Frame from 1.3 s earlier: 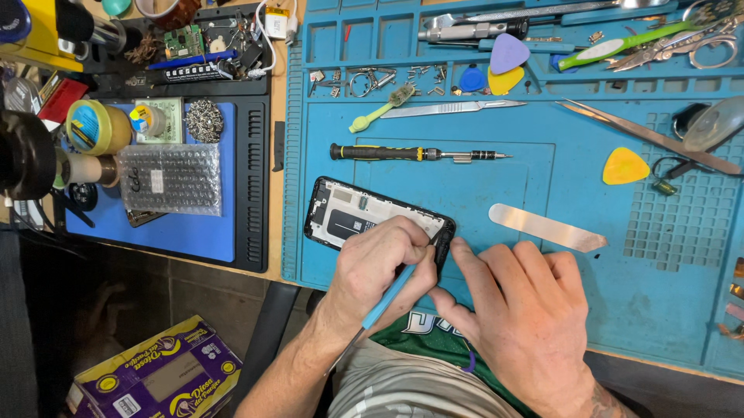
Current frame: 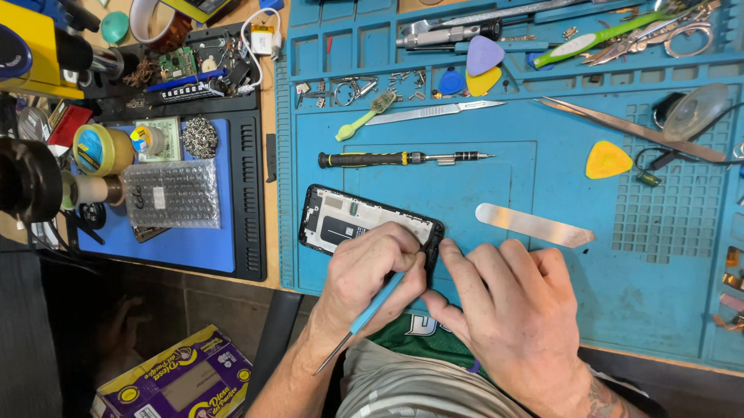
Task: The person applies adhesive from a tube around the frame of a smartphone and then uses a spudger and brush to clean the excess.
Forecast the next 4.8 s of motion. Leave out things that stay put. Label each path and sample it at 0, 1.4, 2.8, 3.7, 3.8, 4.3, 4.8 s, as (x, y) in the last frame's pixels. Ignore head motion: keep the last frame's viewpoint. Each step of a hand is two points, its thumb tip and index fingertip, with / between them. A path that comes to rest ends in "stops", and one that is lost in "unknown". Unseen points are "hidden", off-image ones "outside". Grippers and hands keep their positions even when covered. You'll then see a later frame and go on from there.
blue-handled metal spudger: (373, 307) (372, 300) (394, 317) (369, 305) (370, 305) (370, 305) (360, 308)

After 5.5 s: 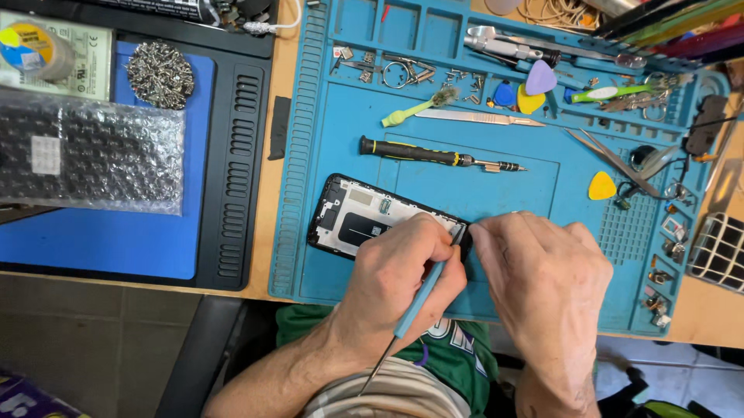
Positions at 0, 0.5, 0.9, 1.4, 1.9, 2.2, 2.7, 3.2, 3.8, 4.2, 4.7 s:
blue-handled metal spudger: (414, 309) (427, 311) (447, 315) (448, 312) (449, 311) (449, 308) (456, 315) (457, 318) (458, 317) (461, 320) (464, 321)
left hand: (451, 256)/(436, 272) (427, 267)/(426, 288) (464, 256)/(456, 284) (477, 257)/(467, 281) (475, 254)/(468, 280) (476, 256)/(472, 281) (486, 259)/(475, 283) (484, 260)/(473, 286) (486, 259)/(474, 286) (490, 261)/(476, 290) (493, 259)/(476, 290)
right hand: (489, 224)/(493, 249) (486, 245)/(485, 263) (475, 267)/(494, 234) (464, 284)/(519, 217) (458, 290)/(512, 219) stops

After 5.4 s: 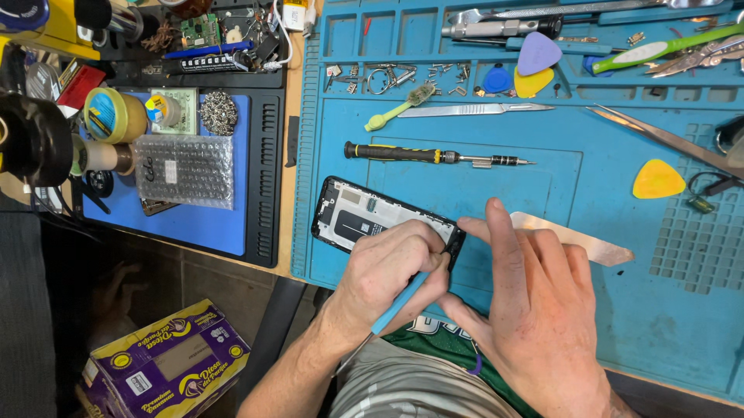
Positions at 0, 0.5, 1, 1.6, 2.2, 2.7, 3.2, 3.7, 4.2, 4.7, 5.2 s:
blue-handled metal spudger: (394, 309) (389, 316) (389, 315) (384, 309) (382, 312) (388, 316) (377, 310) (365, 323) (383, 313) (385, 306) (385, 302)
left hand: (446, 256)/(417, 281) (438, 259)/(410, 287) (438, 261)/(412, 286) (442, 263)/(414, 284) (440, 261)/(409, 286) (442, 260)/(407, 290) (439, 266)/(407, 289) (433, 291)/(403, 299) (409, 280)/(389, 290) (429, 267)/(405, 284) (416, 271)/(397, 277)
right hand: (436, 296)/(496, 211) (440, 294)/(498, 211) (437, 295)/(495, 212) (436, 293)/(495, 212) (437, 294)/(494, 212) (437, 292)/(494, 213) (439, 294)/(479, 219) (469, 254)/(460, 253) (473, 253)/(478, 251) (460, 270)/(481, 248) (439, 286)/(497, 221)

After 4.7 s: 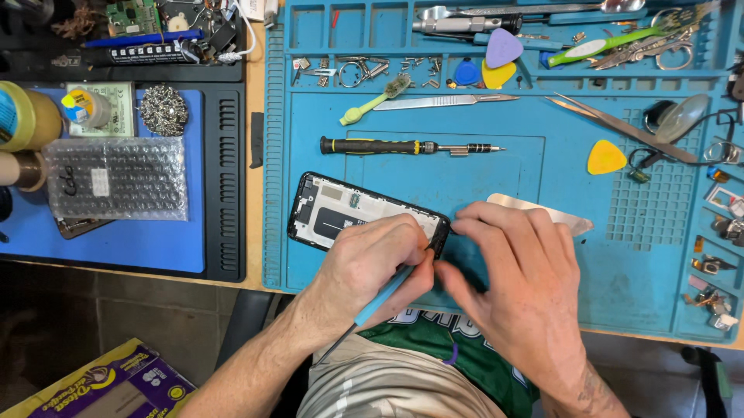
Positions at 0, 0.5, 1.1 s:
left hand: (417, 256)/(398, 275) (400, 263)/(388, 269) (387, 268)/(374, 278)
right hand: (443, 257)/(462, 233) (422, 276)/(476, 205) (418, 278)/(468, 210)

